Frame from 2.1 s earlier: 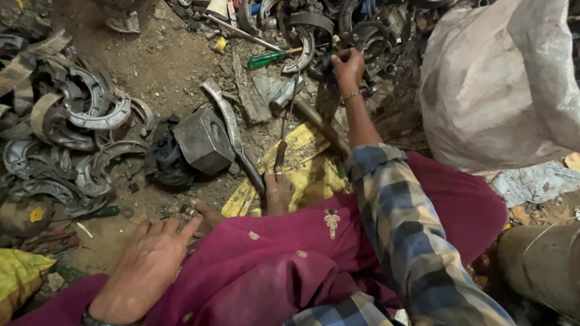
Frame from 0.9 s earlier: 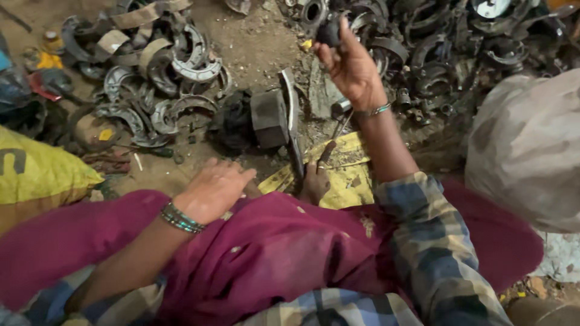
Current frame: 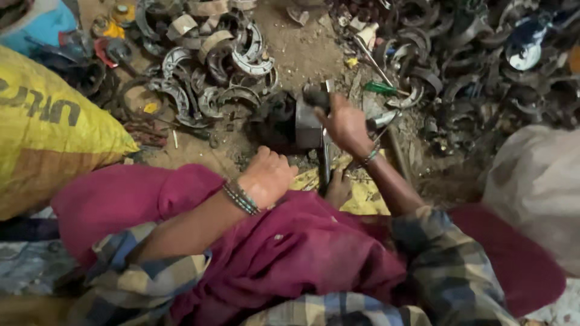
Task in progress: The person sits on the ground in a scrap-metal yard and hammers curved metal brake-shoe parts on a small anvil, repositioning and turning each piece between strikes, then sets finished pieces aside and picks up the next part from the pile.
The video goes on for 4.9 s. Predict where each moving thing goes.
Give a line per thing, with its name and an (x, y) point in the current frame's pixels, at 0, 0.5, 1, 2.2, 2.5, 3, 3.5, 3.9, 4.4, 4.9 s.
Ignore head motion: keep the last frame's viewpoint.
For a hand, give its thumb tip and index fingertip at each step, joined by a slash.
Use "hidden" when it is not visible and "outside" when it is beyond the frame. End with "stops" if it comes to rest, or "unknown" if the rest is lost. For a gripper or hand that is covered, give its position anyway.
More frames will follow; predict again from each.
black rubber pipe fitting with metal flange: (317, 100) (319, 114) (316, 122) (311, 136) (352, 116) (367, 87) (328, 122) (331, 118) (309, 128) (313, 128)
curved flat metal bar: (326, 145) (326, 145) (326, 145) (326, 145) (326, 145) (326, 145) (326, 145) (326, 145) (331, 151) (336, 151)
left hand: (289, 174)/(290, 175) (295, 180)/(292, 181) (290, 192)/(289, 190) (295, 135)/(282, 134) (281, 131)/(274, 96) (287, 143)/(281, 104) (306, 145)/(290, 116) (319, 105)/(313, 111) (303, 121)/(304, 138) (310, 124)/(305, 140)
right hand: (317, 106)/(332, 88) (317, 115)/(327, 97) (318, 125)/(325, 107) (318, 150)/(316, 118) (362, 128)/(370, 106) (366, 111)/(384, 91) (329, 135)/(339, 110) (335, 140)/(349, 105) (318, 184)/(334, 176) (321, 166)/(331, 171)

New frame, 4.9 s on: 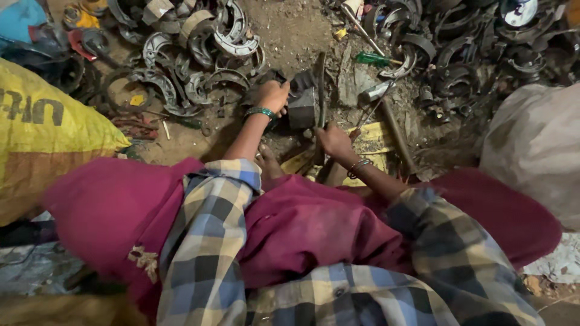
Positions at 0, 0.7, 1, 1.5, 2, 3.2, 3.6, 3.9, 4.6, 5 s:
curved flat metal bar: (323, 109) (341, 105) (357, 63) (349, 72) (333, 93) (326, 83) (341, 87) (363, 97) (358, 78) (336, 95)
left hand: (291, 80)/(288, 99) (294, 81)/(285, 91) (296, 79)/(288, 92) (290, 82)/(287, 99) (294, 82)/(287, 86) (300, 85)/(291, 93) (294, 84)/(286, 91) (295, 86)/(285, 93) (292, 82)/(281, 94) (288, 81)/(278, 89)
right hand: (307, 122)/(318, 127) (352, 133)/(361, 123) (369, 123)/(382, 105) (362, 123)/(372, 109) (350, 138)/(363, 126) (350, 140)/(363, 128) (351, 134)/(364, 126) (362, 136)/(374, 130) (364, 134)/(377, 131) (346, 136)/(360, 131)

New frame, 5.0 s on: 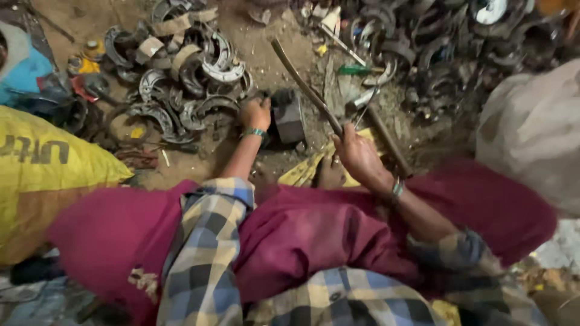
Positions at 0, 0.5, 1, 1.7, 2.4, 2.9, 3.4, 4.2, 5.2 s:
black rubber pipe fitting with metal flange: (277, 98) (284, 99) (283, 99) (282, 100) (281, 99) (279, 98) (274, 97) (288, 90) (322, 86)
curved flat metal bar: (314, 98) (314, 84) (330, 74) (344, 85) (329, 91) (338, 77) (339, 91) (331, 102) (360, 107)
left hand: (272, 93)/(264, 101) (278, 93)/(270, 98) (277, 95)/(269, 108) (276, 96)/(268, 105) (276, 95)/(268, 113) (273, 92)/(266, 105) (269, 91)/(263, 103) (279, 87)/(271, 89) (310, 75)/(299, 76)
right hand: (331, 136)/(344, 129) (334, 131)/(347, 122) (345, 127)/(357, 122) (345, 124)/(354, 121) (336, 127)/(349, 119) (341, 114)/(355, 111) (340, 118)/(359, 104) (331, 125)/(347, 126) (341, 98)/(332, 85)

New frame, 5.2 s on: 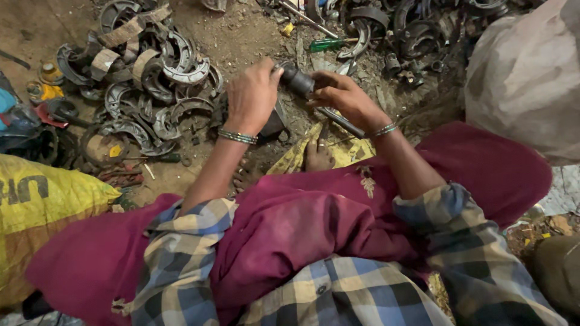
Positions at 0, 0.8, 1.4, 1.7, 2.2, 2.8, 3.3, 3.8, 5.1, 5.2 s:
black rubber pipe fitting with metal flange: (295, 80) (291, 85) (300, 101) (295, 103) (311, 92) (324, 84) (327, 91) (317, 102) (306, 101) (306, 100)
curved flat metal bar: (326, 110) (253, 63) stops
left hand: (280, 69)/(269, 72) (274, 77)/(269, 94) (287, 90)/(278, 96) (280, 93)/(272, 100) (296, 83)/(300, 71) (319, 103)/(322, 60) (318, 115)/(331, 72) (320, 112)/(328, 75) (312, 89)/(297, 89) (314, 89)/(301, 82)
right hand: (315, 91)/(306, 77) (317, 101)/(306, 83) (316, 105)/(318, 89) (307, 106)/(302, 84) (312, 96)/(307, 81) (318, 93)/(326, 71) (326, 95)/(320, 73) (338, 126)/(306, 107) (293, 121)/(302, 106) (294, 122)/(302, 111)

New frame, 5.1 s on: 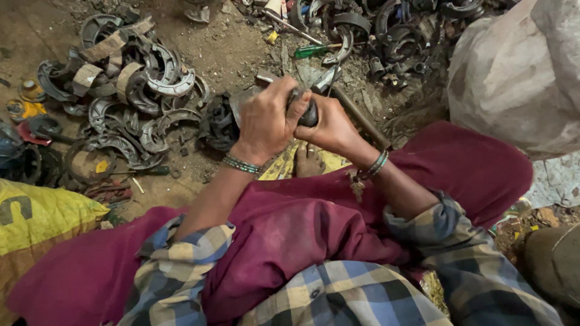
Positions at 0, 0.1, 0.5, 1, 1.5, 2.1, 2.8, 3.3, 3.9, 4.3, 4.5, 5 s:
black rubber pipe fitting with metal flange: (304, 109) (304, 108) (297, 117) (280, 118) (288, 110) (309, 105) (314, 130) (312, 131) (296, 122) (294, 112) (290, 102) (300, 92)
left hand: (310, 97)/(294, 98) (312, 97)/(298, 91) (299, 93)/(289, 95) (280, 97)/(272, 99) (293, 88)/(282, 89) (318, 128)/(327, 72) (328, 162)/(309, 109) (330, 153)/(299, 113) (313, 146)/(284, 111) (298, 103)/(281, 94) (281, 79)/(273, 91) (278, 80)/(277, 88)
right hand: (292, 128)/(299, 114) (293, 129)/(300, 119) (285, 140)/(293, 135) (272, 137)/(277, 122) (278, 128)/(288, 114) (323, 108)/(301, 110) (310, 159)/(294, 131) (308, 159)/(295, 142) (296, 152)/(288, 137) (302, 125)/(285, 123) (310, 97)/(285, 104) (317, 70)/(293, 96)

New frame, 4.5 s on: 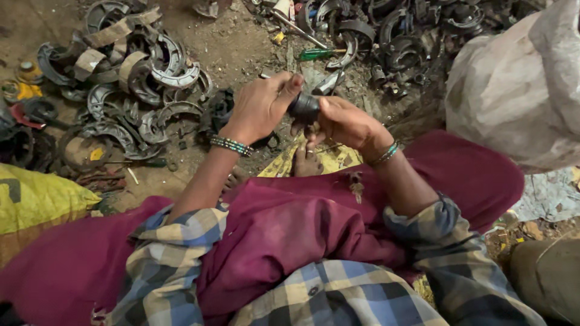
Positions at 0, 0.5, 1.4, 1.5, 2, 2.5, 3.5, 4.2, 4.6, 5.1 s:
black rubber pipe fitting with metal flange: (304, 106) (313, 97) (305, 93) (306, 97) (308, 95) (316, 90) (81, 44) (162, 77) (268, 113) (273, 113)
left hand: (299, 83)/(286, 94) (297, 84)/(290, 92) (303, 76)/(292, 80) (304, 78)/(293, 82) (319, 99)/(309, 70) (317, 99)/(323, 61) (27, 31)/(64, 32) (127, 55)/(137, 63) (253, 95)/(257, 106) (257, 95)/(262, 104)
right hand: (324, 103)/(296, 108) (330, 78)/(304, 101) (312, 109)/(302, 109) (310, 116)/(305, 113) (307, 122)/(302, 93) (326, 110)/(304, 94) (344, 88)/(292, 108) (286, 138)/(279, 106) (284, 136)/(284, 123) (292, 129)/(289, 120)

